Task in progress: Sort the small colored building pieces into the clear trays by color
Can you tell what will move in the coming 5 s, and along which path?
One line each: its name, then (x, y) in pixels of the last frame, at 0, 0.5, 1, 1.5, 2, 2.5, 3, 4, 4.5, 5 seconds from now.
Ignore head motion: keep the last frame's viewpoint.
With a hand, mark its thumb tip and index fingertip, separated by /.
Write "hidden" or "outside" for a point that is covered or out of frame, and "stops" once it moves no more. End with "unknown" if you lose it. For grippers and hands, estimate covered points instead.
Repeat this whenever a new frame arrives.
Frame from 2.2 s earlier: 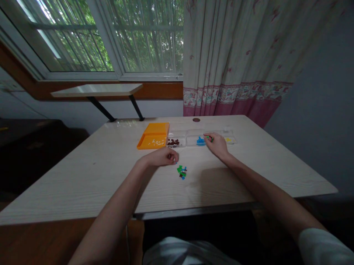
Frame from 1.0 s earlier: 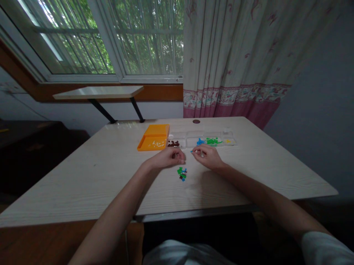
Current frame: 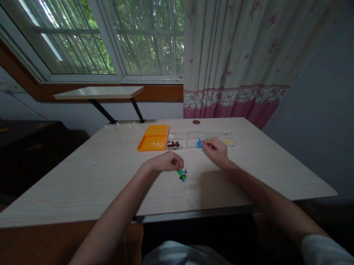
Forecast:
small green building piece: (180, 169) (182, 162) (187, 156) (198, 148) (198, 145) (207, 139) hidden hidden hidden hidden
small green building piece: hidden hidden (179, 173) (179, 173) (180, 170) (180, 169) (185, 154) (199, 148) (204, 144) (214, 138)
bright green building piece: hidden hidden hidden hidden hidden hidden (179, 171) (179, 171) (180, 171) (182, 162)
left hand: (181, 171)/(182, 171) (184, 163)/(183, 163) (186, 158)/(187, 156) (183, 172)/(185, 167) (181, 177)/(180, 172) (183, 172)/(182, 170) (186, 157)/(185, 155) (184, 167)/(183, 164) (181, 172)/(180, 171) (184, 164)/(183, 162)
right hand: (203, 144)/(201, 143) (205, 139)/(204, 140) (190, 159)/(189, 157) (199, 149)/(197, 148) (201, 147)/(199, 146) (208, 140)/(207, 139) (211, 140)/(209, 139) (200, 150)/(198, 148) (204, 146)/(202, 143) (215, 139)/(214, 137)

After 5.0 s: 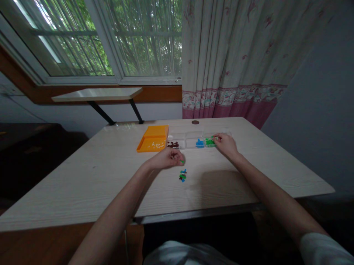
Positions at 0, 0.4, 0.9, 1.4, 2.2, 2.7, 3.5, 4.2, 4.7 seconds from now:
bright green building piece: (181, 162) (185, 158) (187, 159) (196, 146) (205, 137) (207, 141) hidden hidden hidden
small blue building piece: (185, 170) (185, 170) (185, 170) (185, 170) (182, 164) (181, 164) (188, 157) (196, 144) (200, 140)
bunch of mixed-color building pieces: (183, 177) (183, 177) (183, 177) (183, 177) (183, 177) (183, 177) (183, 177) (182, 172) (185, 168)
left hand: (183, 165)/(182, 162) (185, 159)/(186, 158) (188, 162)/(187, 160) (187, 168)/(186, 168) (183, 162)/(184, 164) (180, 164)/(183, 165) (188, 157)/(187, 160) (185, 180)/(187, 172) (189, 175)/(190, 170)
right hand: (214, 138)/(213, 137) (197, 154)/(195, 152) (191, 161)/(189, 159) (199, 148)/(197, 146) (208, 140)/(206, 138) (208, 142)/(206, 141) (191, 159)/(190, 157) (198, 147)/(197, 146) (201, 143)/(201, 142)

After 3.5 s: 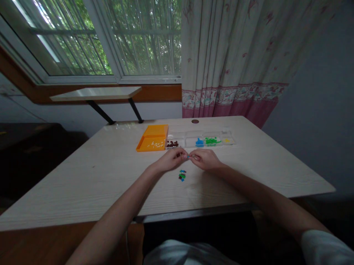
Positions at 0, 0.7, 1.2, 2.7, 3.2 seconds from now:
small blue building piece: (189, 156) (197, 143) (200, 140) hidden hidden
light blue building piece: hidden hidden hidden (193, 150) (200, 143)
bunch of mixed-color building pieces: (182, 175) (183, 171) (185, 168) stops
left hand: (188, 157)/(187, 159) (186, 179)/(187, 171) (190, 175)/(190, 169) (187, 159)/(187, 159) (181, 165)/(185, 166)
right hand: (191, 158)/(190, 157) (199, 147)/(197, 146) (201, 142)/(201, 141) (196, 152)/(194, 149) (201, 145)/(200, 142)

